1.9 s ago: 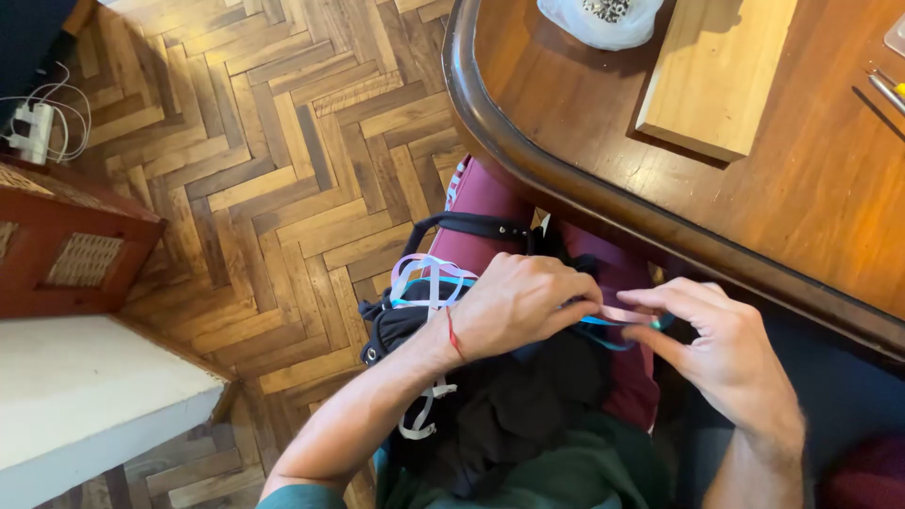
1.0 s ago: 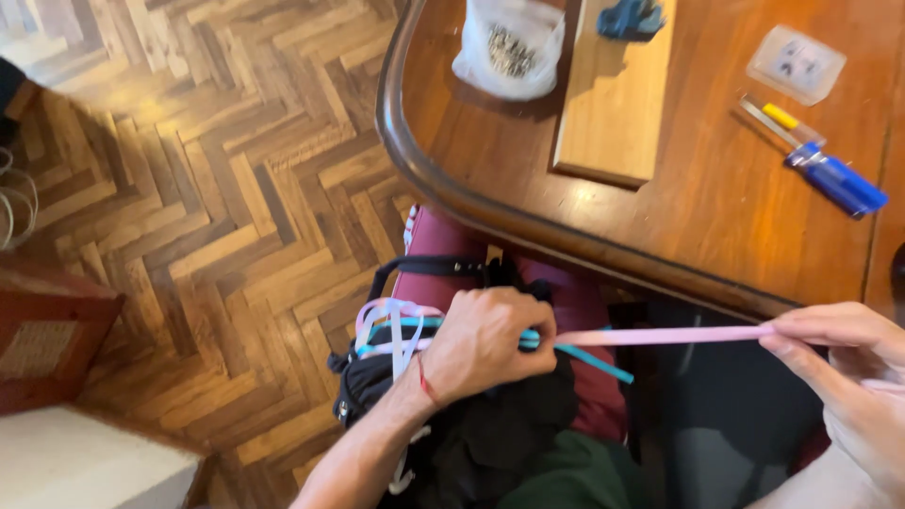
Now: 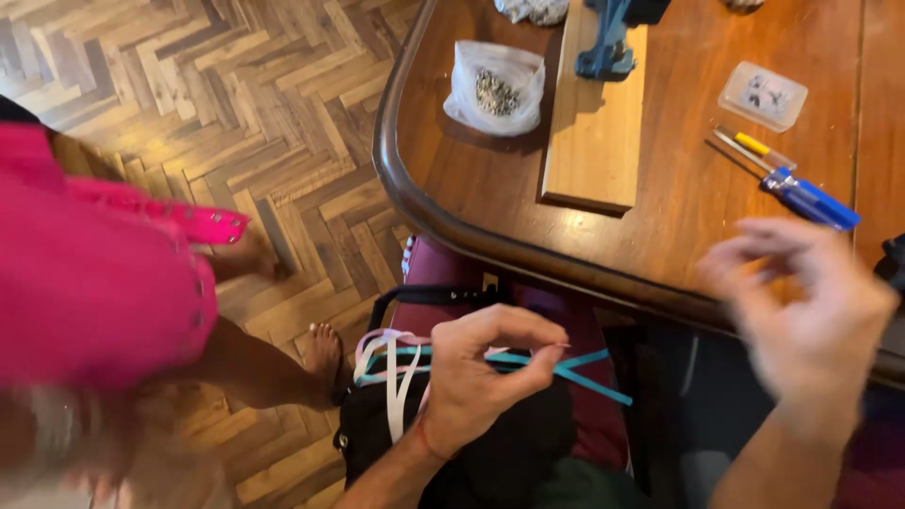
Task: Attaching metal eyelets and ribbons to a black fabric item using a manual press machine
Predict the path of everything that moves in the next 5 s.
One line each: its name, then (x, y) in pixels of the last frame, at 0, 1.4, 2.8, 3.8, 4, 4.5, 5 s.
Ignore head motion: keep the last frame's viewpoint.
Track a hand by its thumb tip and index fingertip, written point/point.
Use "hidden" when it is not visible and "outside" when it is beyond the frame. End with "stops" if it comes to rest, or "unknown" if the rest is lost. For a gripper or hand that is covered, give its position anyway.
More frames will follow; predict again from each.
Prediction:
pink ribbon: (560, 346) (513, 318) (513, 318) (503, 309) (518, 315) (513, 321) (493, 321)
yellow seam ripper: (752, 144) (572, 373) (530, 350) (761, 191) (791, 131) (745, 129) (745, 129)
left hand: (559, 345)/(560, 341) (519, 331)/(492, 316) (513, 334)/(481, 315) (502, 321)/(487, 306) (518, 326)/(505, 309) (519, 333)/(499, 329) (508, 335)/(490, 337)
right hand: (711, 250)/(747, 225) (559, 375)/(578, 357) (532, 361)/(529, 355) (763, 192)/(765, 184) (774, 136)/(781, 116) (571, 119)/(565, 104) (506, 105)/(527, 115)

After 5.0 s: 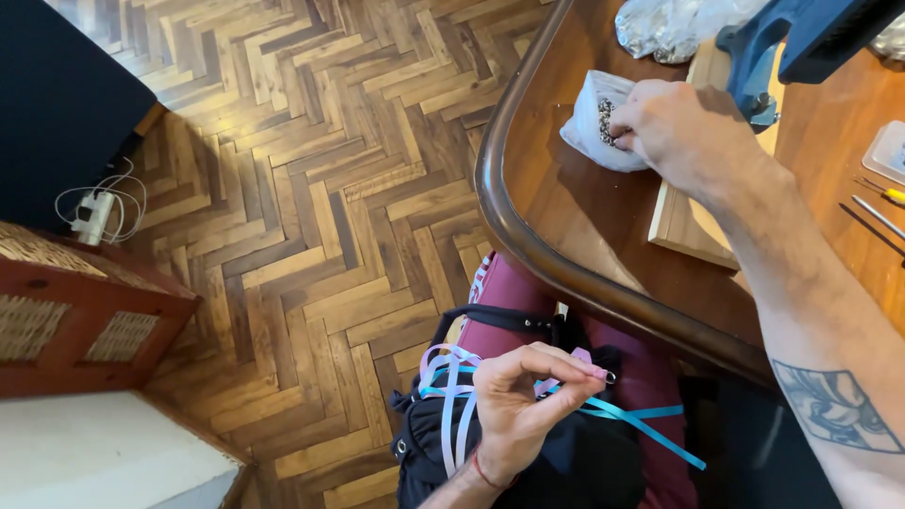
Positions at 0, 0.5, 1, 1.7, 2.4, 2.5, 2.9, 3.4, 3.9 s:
pink ribbon: (585, 366) (591, 368) (600, 366) (607, 374) (625, 401) (631, 401) (635, 395) (627, 391) (630, 414)
small metal eyelet: hidden hidden (615, 113) (613, 371) hidden hidden hidden (631, 397) (639, 409)
left hand: (599, 384)/(581, 382) (589, 370)/(577, 358) (597, 363)/(589, 354) (612, 381)/(599, 376) (628, 414)/(625, 406) (635, 417)/(632, 411) (634, 420)/(630, 403) (628, 404)/(620, 388) (631, 416)/(625, 404)
right hand: (614, 142)/(634, 154) (623, 117)/(631, 120) (621, 111)/(619, 114) (622, 368)/(618, 371) (640, 446)/(637, 398) (635, 427)/(638, 403) (651, 396)/(638, 403) (650, 391)/(634, 398) (651, 406)/(641, 397)

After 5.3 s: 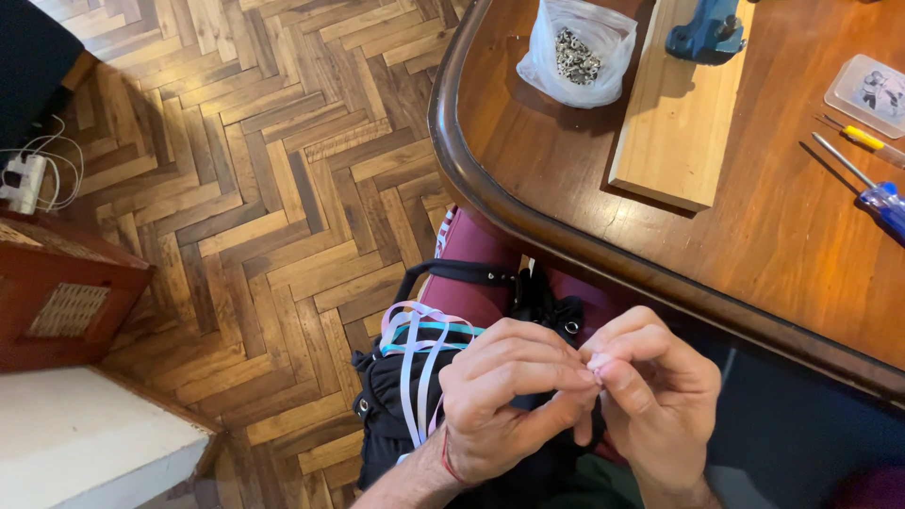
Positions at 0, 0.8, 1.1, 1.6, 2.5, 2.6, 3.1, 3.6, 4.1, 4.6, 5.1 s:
pink ribbon: (597, 366) (588, 346) (565, 320) (556, 301) (563, 310) (561, 309) (537, 302) (574, 371) (577, 371) (564, 357) (446, 373)
turquoise ribbon: (428, 335) (428, 335) (428, 335) (428, 335) (428, 335) (428, 335) (428, 335) (428, 335) (428, 335) (428, 335) (506, 347)
small metal eyelet: (597, 370) (589, 358) (570, 322) (557, 305) (563, 315) (564, 313) (537, 305) (571, 375) (578, 375) (562, 360) hidden
small metal eyelet: hidden hidden hidden hidden hidden hidden hidden (576, 385) (578, 384) (562, 364) hidden
left hand: (600, 388)/(588, 374) (587, 356)/(579, 349) (556, 318)/(561, 319) (549, 299)/(552, 301) (560, 307)/(560, 312) (559, 305)/(559, 310) (531, 298)/(532, 303) (567, 366)/(561, 359) (563, 369)/(569, 357) (556, 347)/(561, 347) outside
right hand: (604, 362)/(597, 370) (600, 345)/(597, 348) (629, 167)/(619, 177) (578, 51)/(586, 56) (576, 48)/(583, 48) (574, 37)/(585, 45) (604, 231)/(602, 217) (573, 386)/(586, 386) (572, 391)/(598, 369) (560, 382)/(602, 352) (540, 362)/(544, 354)

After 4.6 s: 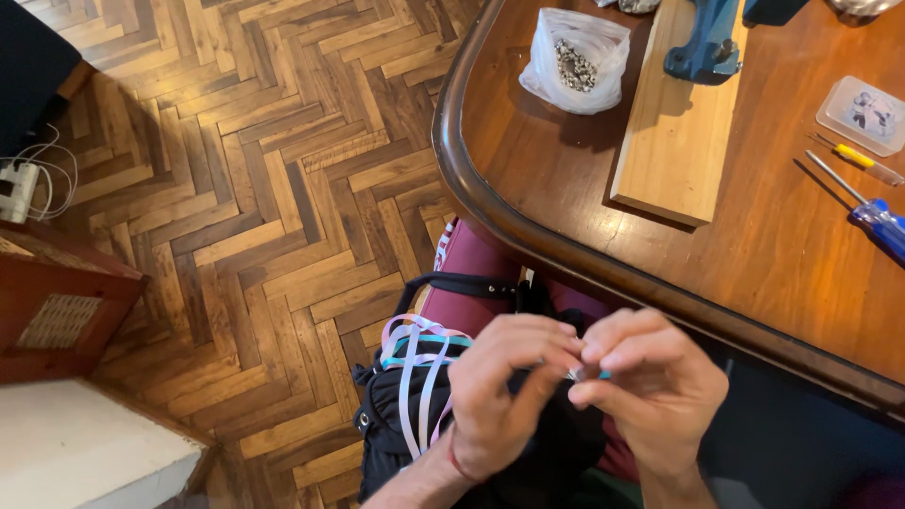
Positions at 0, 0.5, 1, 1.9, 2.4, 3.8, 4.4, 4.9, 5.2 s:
pink ribbon: (574, 370) (461, 388) (438, 372) (423, 346) stops
turquoise ribbon: (421, 351) (511, 359) (544, 366) (604, 377) (624, 336) (564, 276) stops
yellow seam ripper: (854, 157) (854, 157) (854, 157) (854, 157) (854, 157) (591, 322) (588, 322) (586, 321) (583, 317)
left hand: (567, 361)/(572, 361) outside (453, 495)/(442, 502) (648, 400)/(663, 374) (617, 344)/(614, 334) (558, 286)/(554, 276) (555, 285)/(551, 280) stops
right hand: (569, 396)/(611, 366) (544, 374)/(547, 366) (612, 387)/(599, 359) (669, 413)/(673, 398) (765, 283)/(779, 266) (584, 340)/(614, 347) (578, 341)/(606, 343) (575, 340)/(603, 343) (567, 334)/(593, 342)

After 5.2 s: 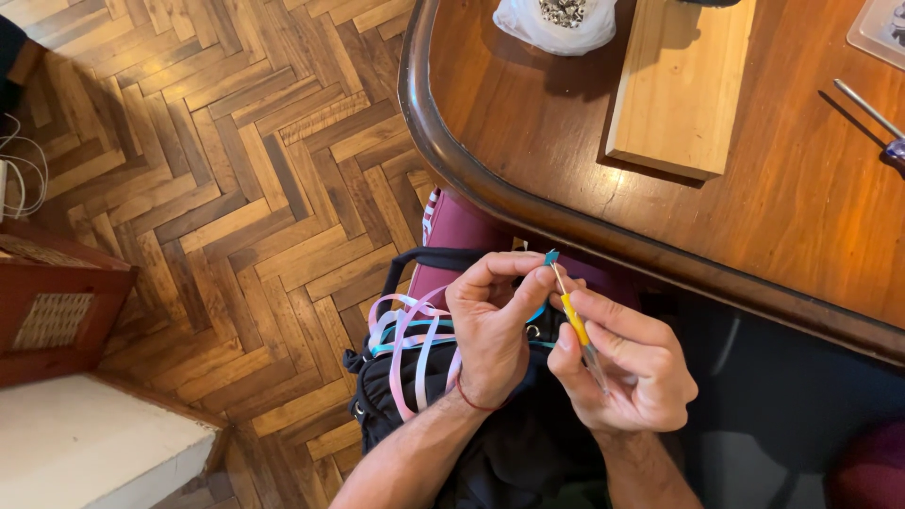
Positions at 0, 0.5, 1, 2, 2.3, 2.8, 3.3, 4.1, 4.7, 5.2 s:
turquoise ribbon: (552, 259) (548, 258) (547, 260) (541, 267) (543, 278) (538, 285) (542, 284) (531, 298) (554, 330) (572, 342)
yellow seam ripper: (574, 320) (566, 318) (568, 318) (810, 170) stops
small metal eyelet: hidden hidden hidden hidden hidden hidden hidden (542, 286) (559, 323) (566, 328)
left hand: (548, 268)/(544, 265) (546, 270)/(544, 269) (545, 270)/(545, 270) (539, 278)/(535, 272) (542, 289)/(534, 284) (537, 294)/(530, 288) (543, 294)/(535, 289) (530, 304)/(527, 297) (551, 330)/(536, 327) (580, 339)/(556, 338)
right hand: (561, 324)/(591, 332) (549, 320)/(582, 333) (552, 320)/(584, 329) (749, 106)/(760, 107) outside (575, 4)/(570, 1) (563, 9)/(572, 11) (550, 285)/(556, 280) (568, 322)/(564, 317) (586, 333)/(582, 334)

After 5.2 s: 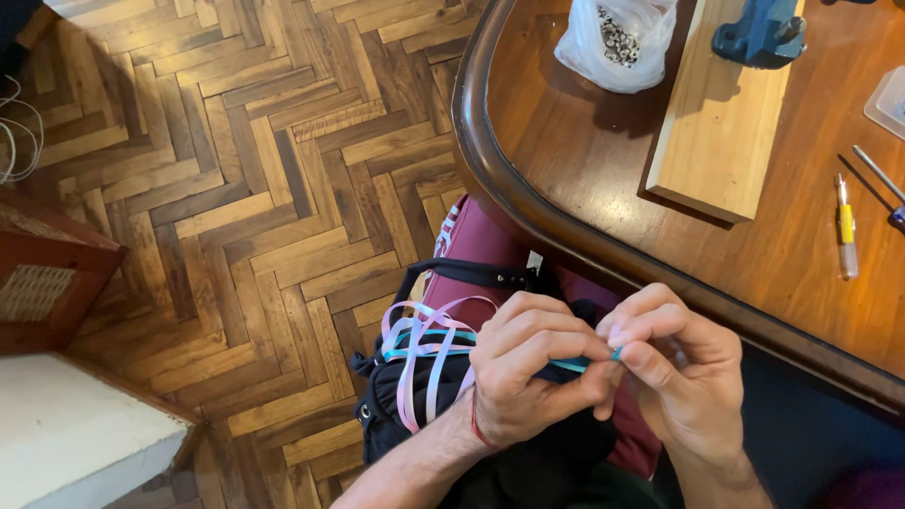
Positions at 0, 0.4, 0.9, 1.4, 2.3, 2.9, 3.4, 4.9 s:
turquoise ribbon: (615, 355) (617, 346) (610, 340) (598, 312) (577, 322) (585, 320) (578, 313) (612, 359)
small metal eyelet: (608, 341) (615, 344) (610, 337) (598, 315) (596, 320) (601, 319) (585, 310) (614, 358)
left hand: (626, 352)/(604, 349) (617, 344)/(604, 336) (611, 334)/(600, 334) (599, 312)/(590, 314) (595, 315)/(590, 317) (600, 316)/(596, 317) (584, 305)/(580, 308) (619, 355)/(606, 358)
right hand: (628, 348)/(621, 349) (634, 343)/(621, 342) (622, 334)/(618, 332) (654, 41)/(640, 40) (613, 44)/(625, 43) (628, 40)/(628, 37) (643, 245)/(634, 228) (609, 371)/(613, 363)

